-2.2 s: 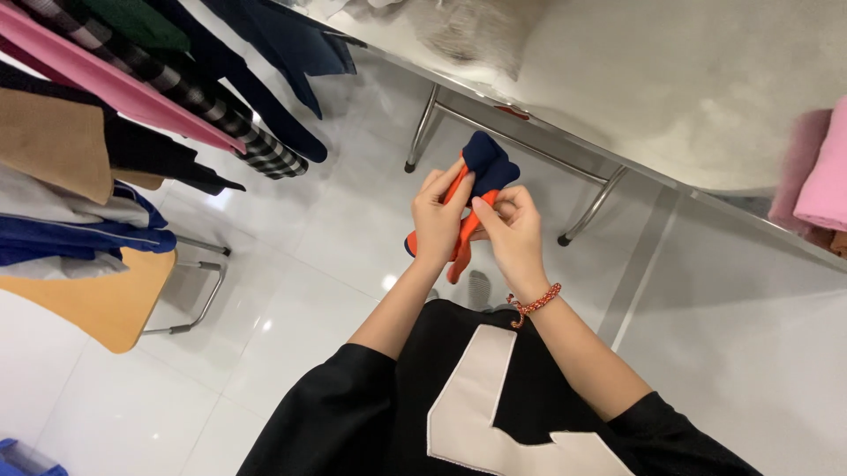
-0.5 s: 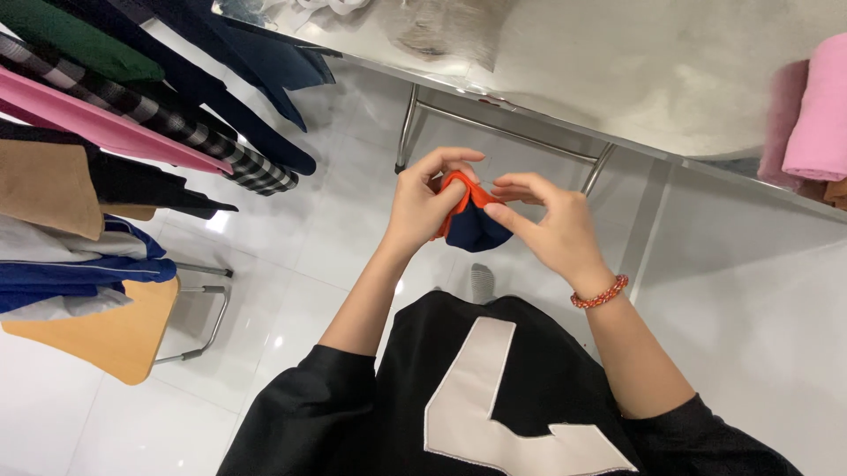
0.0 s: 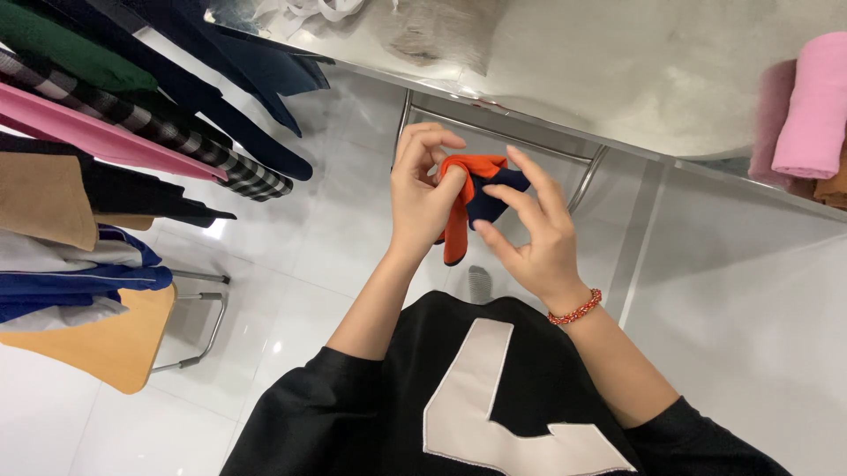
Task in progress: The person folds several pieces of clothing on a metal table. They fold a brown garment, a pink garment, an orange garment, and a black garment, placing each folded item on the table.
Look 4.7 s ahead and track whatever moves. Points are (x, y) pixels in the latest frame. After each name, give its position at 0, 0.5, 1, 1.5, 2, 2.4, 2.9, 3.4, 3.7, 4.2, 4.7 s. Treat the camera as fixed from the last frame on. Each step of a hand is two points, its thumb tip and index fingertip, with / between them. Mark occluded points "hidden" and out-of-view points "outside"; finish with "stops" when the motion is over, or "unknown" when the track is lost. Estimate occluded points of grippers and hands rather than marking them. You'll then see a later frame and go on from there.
orange shirt with navy trim: (467, 198) (470, 204) (464, 204) (477, 198) (508, 185) (519, 183) (467, 165) (430, 153) (438, 159) (447, 182) (409, 180)
left hand: (449, 167)/(462, 147) (462, 175)/(477, 168) (441, 176)/(454, 168) (430, 182)/(451, 172) (463, 206)/(460, 211) (408, 182)/(414, 176) (389, 111)/(403, 85) (364, 71)/(379, 47) (349, 95)/(363, 72) (360, 133)/(374, 116) (316, 136)/(331, 113)
right hand: (477, 212)/(488, 188) (485, 198)/(491, 174) (483, 184)/(485, 179) (491, 167)/(495, 158) (555, 143)/(555, 137) (594, 153)/(601, 155) (550, 199)/(552, 208) (479, 227)/(485, 222) (523, 209)/(532, 211) (545, 200)/(559, 162) (500, 213)/(508, 201)

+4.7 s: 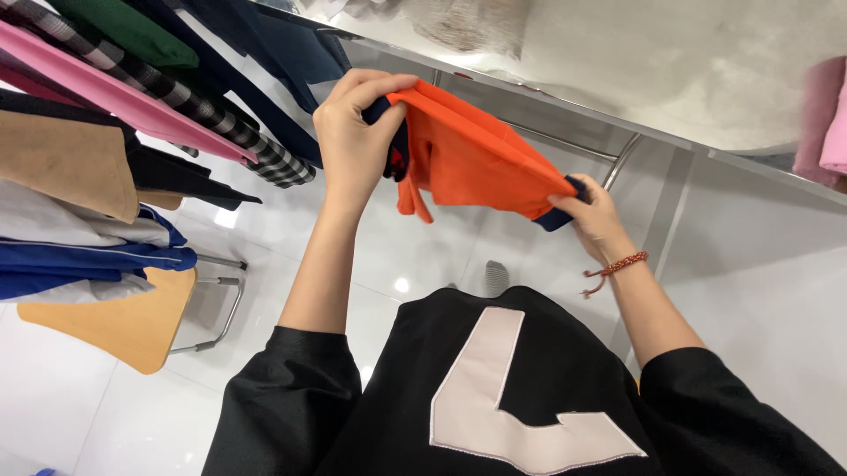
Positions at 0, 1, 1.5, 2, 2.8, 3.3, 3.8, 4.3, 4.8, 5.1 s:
orange shirt with navy trim: (470, 159) (554, 172) (637, 129) outside (717, 28) (718, 17) outside (754, 15) (722, 38) (717, 43)
left hand: (393, 105)/(414, 81) (419, 156)/(426, 140) (486, 94)/(475, 95) outside outside outside outside (732, 19)/(737, 12) outside outside
right hand: (552, 198)/(560, 186) (641, 145)/(647, 119) (803, 76)/(813, 51) outside outside outside (670, 24)/(658, 11) (829, 13)/(814, 13) outside outside

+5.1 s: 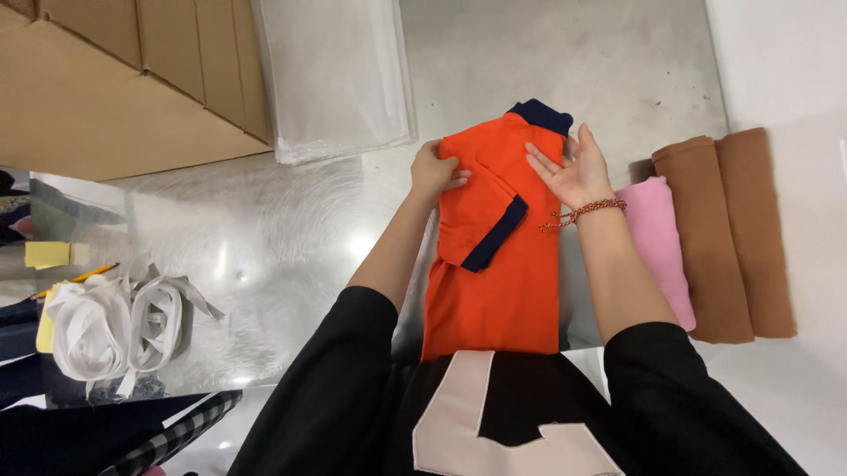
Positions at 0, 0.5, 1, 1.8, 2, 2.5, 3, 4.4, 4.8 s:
orange shirt with navy trim: (496, 238) (496, 256) (495, 265) (491, 281) (492, 287) (490, 289) (486, 297) (478, 298) (478, 304)
left hand: (453, 162)/(442, 145) (437, 179)/(447, 179) (495, 193)/(476, 168) (465, 229)/(464, 221) (455, 243)/(465, 233) (453, 233)/(443, 193) (430, 245)/(440, 236) (426, 260)/(436, 244) (423, 273)/(432, 265)
right hand: (585, 121)/(562, 134) (555, 162)/(555, 199) (525, 211)/(553, 177) (554, 217)/(553, 217) (554, 241)/(546, 237) (529, 244)/(543, 206) (525, 254)/(525, 228) (542, 243)/(539, 226) (487, 278)/(492, 241)

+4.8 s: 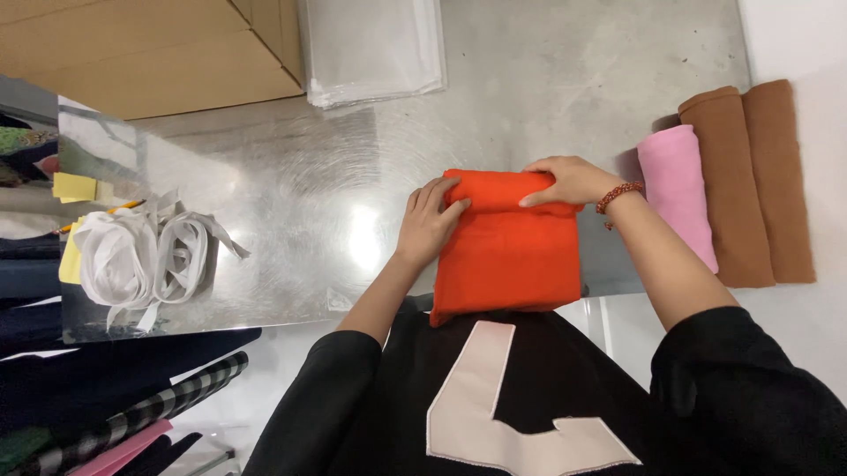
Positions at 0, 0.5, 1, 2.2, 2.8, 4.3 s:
orange shirt with navy trim: (510, 241) (494, 219) (506, 232) (512, 210) (546, 197) (777, 171)
left hand: (456, 210)/(465, 202) (462, 183)/(480, 152) (459, 223)/(475, 201) (476, 231)/(485, 212) (511, 228)/(519, 193) (486, 218)/(491, 192)
right hand: (523, 210)/(526, 180) (520, 188)/(523, 151) (515, 224)/(520, 180) (510, 226)/(524, 189) (538, 223)/(532, 190) (746, 196)/(827, 146)

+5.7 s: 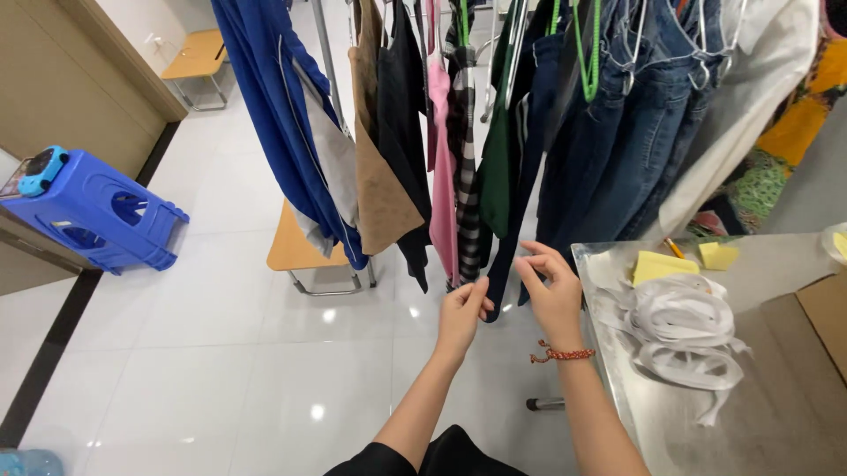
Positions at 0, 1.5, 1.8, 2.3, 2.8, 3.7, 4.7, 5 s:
black printed T-shirt: (404, 145) (400, 126) (401, 128) (397, 147) (393, 203) (415, 258) (619, 475) outside
white wire hanger: (386, 26) (386, 26) (382, 40) (383, 87) (416, 64) hidden hidden hidden
left hand: (484, 280)/(491, 304) (377, 63)/(380, 45) (381, 76)/(380, 84) (388, 149)/(383, 157) (389, 163)/(389, 168) (409, 231)/(399, 234) (526, 462)/(531, 454) (509, 426)/(508, 423)
right hand: (515, 259)/(516, 263) (388, 45)/(378, 33) (377, 54)/(369, 53) (367, 54)/(361, 42) (401, 5)/(393, 11) (439, 235)/(428, 229) (691, 449)/(666, 443) outside

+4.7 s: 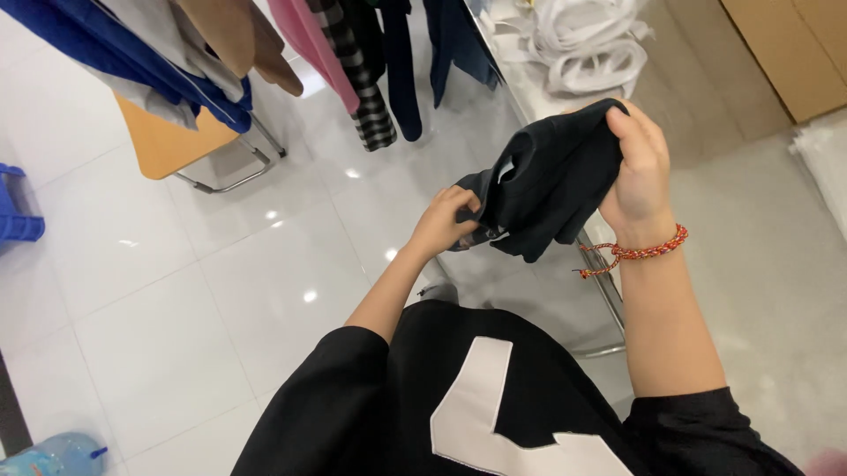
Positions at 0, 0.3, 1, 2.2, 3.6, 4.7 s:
black printed T-shirt: (545, 178) (567, 255) (562, 335) (547, 358) (558, 419) (577, 419)
left hand: (472, 225)/(473, 215) (446, 201)/(443, 198) (519, 232)/(508, 230) (590, 352)/(595, 351) (553, 318)/(563, 308) (509, 321)/(538, 347)
right hand: (607, 112)/(582, 121) (692, 248)/(680, 251) (674, 437)/(665, 421) (572, 358)/(572, 354) (608, 418)/(628, 423) (631, 432)/(651, 445)

